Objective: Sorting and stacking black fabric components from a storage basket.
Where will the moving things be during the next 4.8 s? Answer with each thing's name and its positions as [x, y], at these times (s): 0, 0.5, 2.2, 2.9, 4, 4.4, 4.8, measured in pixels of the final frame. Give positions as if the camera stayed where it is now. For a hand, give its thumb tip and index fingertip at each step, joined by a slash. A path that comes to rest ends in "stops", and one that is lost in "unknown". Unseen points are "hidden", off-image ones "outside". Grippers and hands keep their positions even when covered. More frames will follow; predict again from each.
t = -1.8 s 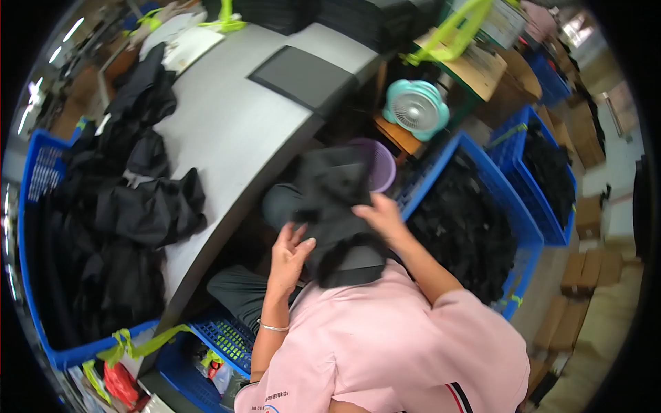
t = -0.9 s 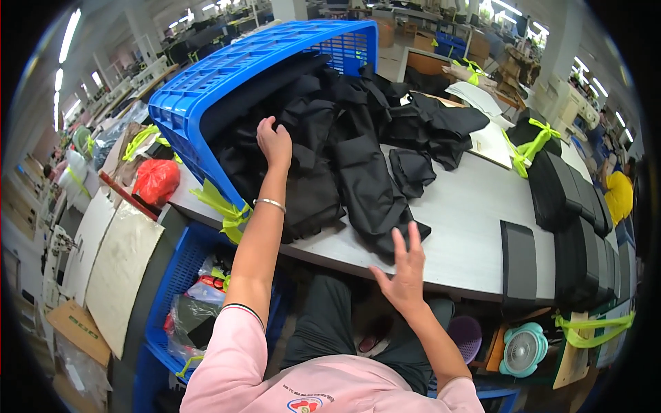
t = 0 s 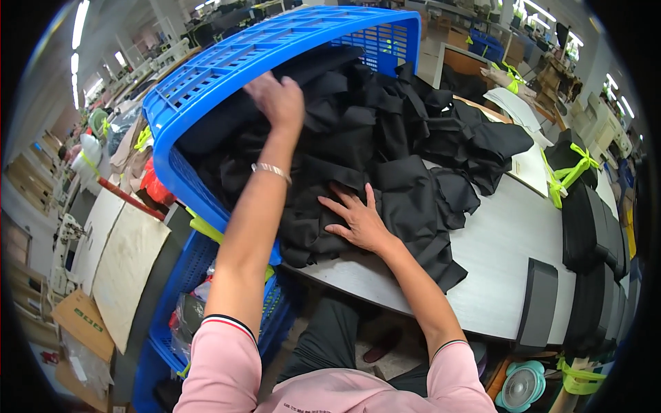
blue plastic basket: [263, 108] [263, 108] [258, 129] [261, 115] [250, 125] stops
pile of black fabric pieces: [367, 160] [368, 166] [449, 166] [442, 160] [408, 161] [454, 173] [454, 181]
left hand: [287, 77]/[266, 61] [232, 194]/[152, 173] [228, 188]/[173, 156] [258, 216]/[191, 185] [227, 199]/[175, 168] stops
right hand: [328, 229]/[323, 198] [340, 229]/[340, 202] [455, 191]/[448, 178] [275, 154]/[259, 125] [425, 136]/[415, 111] [480, 162]/[480, 153] [467, 168]/[466, 137]

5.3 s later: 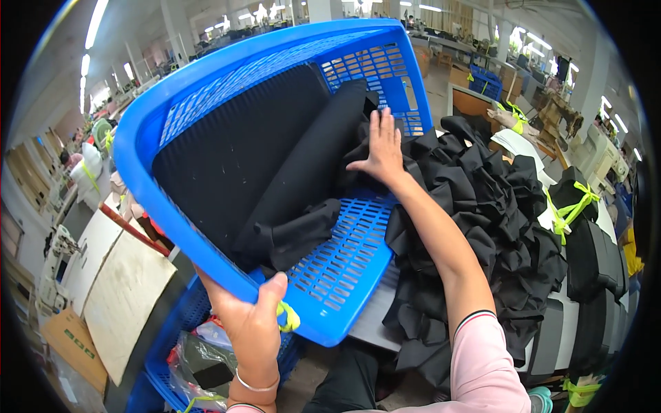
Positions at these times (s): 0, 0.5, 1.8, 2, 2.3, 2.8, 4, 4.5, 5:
blue plastic basket: [274, 170] [269, 174] [275, 168] [273, 169] [263, 170] [261, 157] [283, 189] [280, 204] [280, 204]
pile of black fabric pieces: [475, 237] [475, 237] [481, 265] [460, 293] stops
black fabric sleeve with straps: [294, 235] [294, 235] [294, 235] [294, 235] [277, 219] [320, 208] [391, 188] [430, 328] [493, 386]
left hand: [277, 276]/[205, 244] [271, 295]/[217, 269] [213, 221]/[186, 186] [215, 226]/[184, 186] [212, 224]/[179, 182] [187, 186]/[173, 175] [170, 187]/[172, 185] [310, 336]/[320, 331] [392, 391]/[400, 367]
right hand: [352, 168]/[377, 113] [362, 169]/[372, 150] [404, 206]/[408, 192] [310, 216]/[310, 170] [305, 198]/[304, 197] [345, 186]/[333, 169] [443, 151]/[432, 156] [480, 319]/[478, 323] [550, 391]/[543, 389]

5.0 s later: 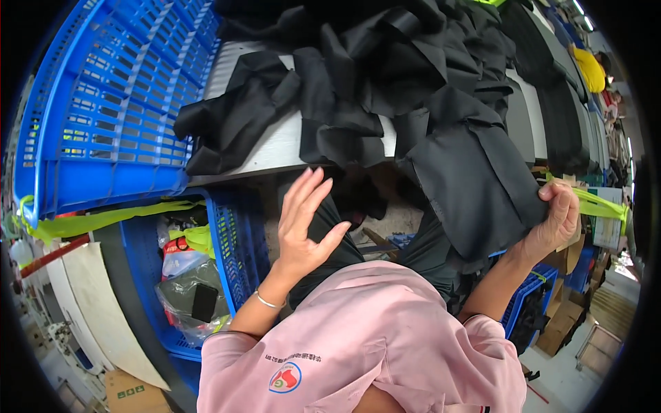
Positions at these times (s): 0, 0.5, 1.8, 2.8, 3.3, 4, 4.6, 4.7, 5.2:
pile of black fabric pieces: [377, 57] [373, 73] [395, 10] [401, 31] stops
black fabric sleeve with straps: [477, 181] [492, 230] [461, 164] [475, 214] [455, 212] [442, 218] [471, 237] [476, 233] [478, 248]
left hand: [344, 220]/[333, 184] [370, 101]/[348, 94] [393, 126]/[398, 101] [440, 232]/[419, 189] [432, 212]/[434, 204] [436, 212]/[445, 199] [452, 298]/[476, 294] [455, 294]/[477, 289] [454, 216]/[453, 206]
right hand: [564, 192]/[552, 187] [553, 232]/[547, 227] [466, 121]/[472, 110] [508, 175]/[506, 168] [466, 214]/[461, 212] [444, 226]/[449, 219] [450, 164]/[444, 164] [460, 164]/[452, 163] [477, 184]/[464, 161]

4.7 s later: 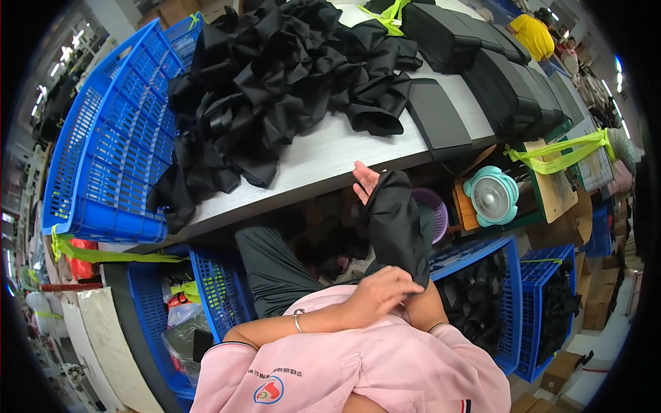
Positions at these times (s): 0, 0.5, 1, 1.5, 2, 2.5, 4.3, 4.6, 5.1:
black fabric sleeve with straps: [398, 227] [398, 238] [410, 198] [355, 193] [353, 221] [360, 247] [327, 226] [324, 224] [333, 201]
left hand: [398, 293]/[418, 281] [366, 217]/[362, 209] [394, 247]/[388, 217] [330, 168]/[339, 174] [350, 189]/[350, 188] [336, 226]/[352, 225] [334, 243]/[338, 222] [328, 225]/[336, 205] [314, 226]/[323, 208]
right hand: [374, 174]/[367, 175] [384, 182]/[370, 168] [405, 154]/[393, 148] [337, 216]/[337, 205] [363, 204]/[372, 183] [360, 195]/[352, 198] [371, 203]/[384, 173] [358, 204]/[363, 181] [392, 198]/[386, 194]

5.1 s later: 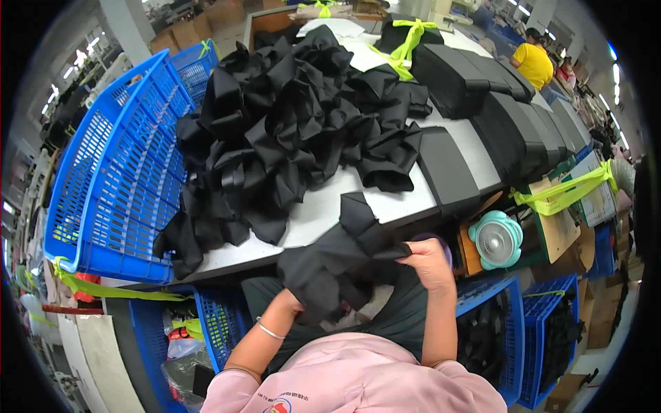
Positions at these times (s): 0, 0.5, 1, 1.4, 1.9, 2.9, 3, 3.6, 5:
black fabric sleeve with straps: [339, 260] [298, 193] [323, 208] [335, 227] [351, 178] [359, 198] [358, 197] [369, 188] [370, 197]
flat black stiffener panel: [447, 165] [447, 165] [447, 165] [447, 165] [447, 165] [447, 165] [447, 165] [447, 165] [417, 241]
left hand: [319, 283]/[328, 264] [288, 199]/[297, 194] [307, 216]/[324, 200] [325, 234]/[335, 223] [325, 223]/[331, 210] [338, 194]/[345, 187] [342, 197]/[344, 188] [350, 207]/[343, 198] [379, 271]/[380, 229]
right hand: [398, 259]/[392, 255] [368, 162]/[374, 158] [374, 200]/[379, 184] [375, 196]/[376, 184] [398, 158]/[398, 141] [373, 206]/[371, 194] [378, 205]/[374, 193] [395, 198]/[397, 196] [421, 252]/[423, 242]

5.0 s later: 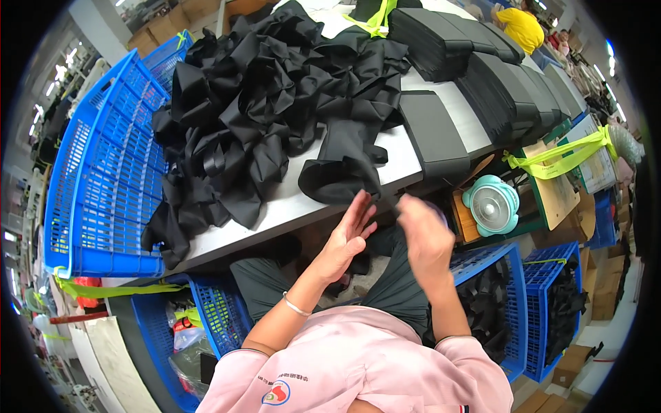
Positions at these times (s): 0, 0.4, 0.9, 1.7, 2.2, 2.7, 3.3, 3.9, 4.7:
black fabric sleeve with straps: [344, 165] [344, 165] [344, 165] [373, 184] [366, 193] [362, 201] [362, 195] [337, 183] [347, 190]
flat black stiffener panel: [398, 206] [335, 232] [335, 246] hidden hidden hidden hidden hidden hidden
left hand: [359, 239]/[363, 197] [350, 247]/[362, 219] [343, 243]/[350, 232] [373, 238]/[391, 234] [353, 248]/[336, 210] [349, 255]/[357, 225] [351, 259]/[346, 228] [333, 246]/[319, 223] [354, 250]/[359, 253]
right hand: [405, 217]/[405, 207] [368, 262]/[368, 263] [356, 277]/[360, 253] [370, 226]/[373, 222] [380, 208]/[374, 194] [390, 214]/[375, 202] [381, 209]/[369, 198] [333, 225]/[336, 209] [342, 230]/[343, 235]

